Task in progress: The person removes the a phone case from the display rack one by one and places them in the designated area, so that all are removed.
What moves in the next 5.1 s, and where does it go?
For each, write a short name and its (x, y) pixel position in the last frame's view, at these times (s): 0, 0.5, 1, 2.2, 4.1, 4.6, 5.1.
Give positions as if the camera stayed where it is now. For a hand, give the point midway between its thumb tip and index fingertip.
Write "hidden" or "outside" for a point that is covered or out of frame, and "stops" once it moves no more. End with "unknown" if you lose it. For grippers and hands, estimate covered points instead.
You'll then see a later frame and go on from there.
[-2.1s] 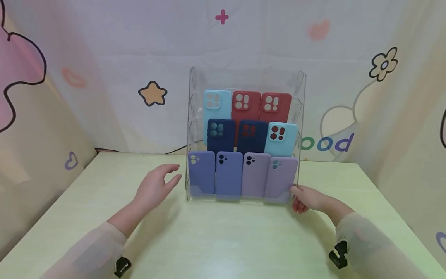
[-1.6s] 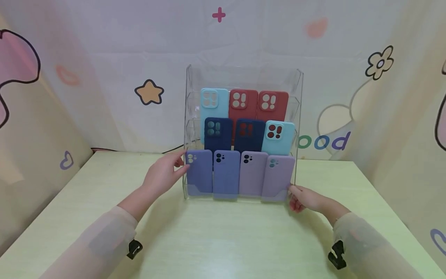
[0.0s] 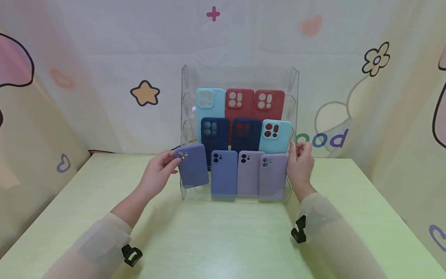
periwinkle phone case: (192, 166) (190, 165) (189, 186) (146, 212) hidden (98, 220) (97, 221)
left hand: (187, 157) (181, 157) (181, 170) (146, 188) unknown

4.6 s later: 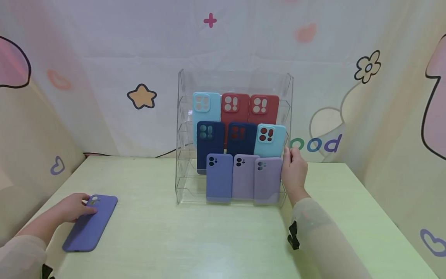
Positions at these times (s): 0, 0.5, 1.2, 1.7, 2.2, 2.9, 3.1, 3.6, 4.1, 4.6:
periwinkle phone case: (220, 177) (220, 177) (220, 177) (219, 178) (222, 178) (204, 174) (199, 182) (174, 198) (148, 209) (132, 220)

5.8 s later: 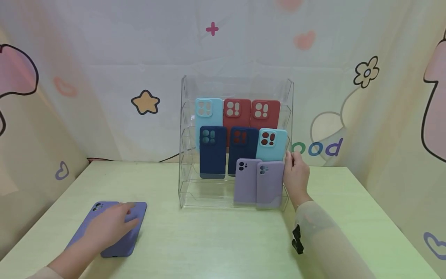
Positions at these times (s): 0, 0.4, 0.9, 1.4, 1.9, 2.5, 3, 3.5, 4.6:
lilac phone case: (246, 181) (246, 181) (246, 181) (249, 183) (250, 183) (234, 177) (221, 193) (203, 206) (180, 231)
left hand: (148, 208) (201, 194) (231, 182) (243, 181) (244, 183) (226, 179) (214, 192) (197, 203) (176, 223)

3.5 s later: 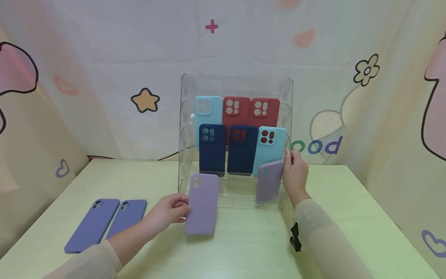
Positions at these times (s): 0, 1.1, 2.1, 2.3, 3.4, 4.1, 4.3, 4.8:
lilac phone case: (202, 204) (179, 229) (152, 226) (153, 227) (146, 234) stops
left hand: (196, 201) (175, 220) (154, 216) (153, 216) (162, 224) (238, 194) (248, 185) (262, 183)

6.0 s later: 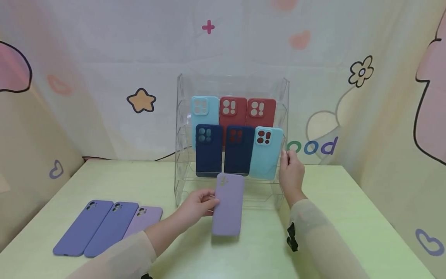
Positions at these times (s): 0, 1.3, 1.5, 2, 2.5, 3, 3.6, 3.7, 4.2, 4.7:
lilac phone case: (229, 205) (180, 236) (177, 239) stops
left hand: (222, 194) (179, 219) (175, 218) (170, 216) (176, 206) (195, 169) (203, 147) (204, 148) (205, 153) (199, 148)

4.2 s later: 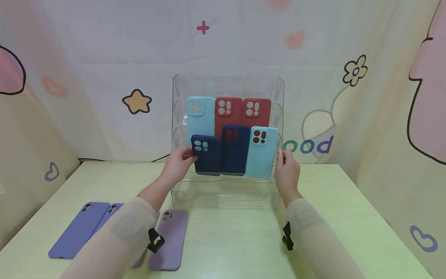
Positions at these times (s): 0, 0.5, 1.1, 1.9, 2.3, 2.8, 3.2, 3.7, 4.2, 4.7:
navy blue phone case: (207, 154) (200, 145) (203, 182) (208, 224) (204, 232) (201, 236) (201, 238) (200, 237) (195, 238) (195, 238)
left hand: (201, 153) (195, 148) (195, 176) (201, 212) (199, 219) (196, 214) (200, 216) (204, 238) (190, 183) (182, 166)
right hand: (277, 154) (277, 154) (277, 154) (277, 154) (277, 154) (278, 155) (277, 154) (277, 154) (278, 155) (279, 141)

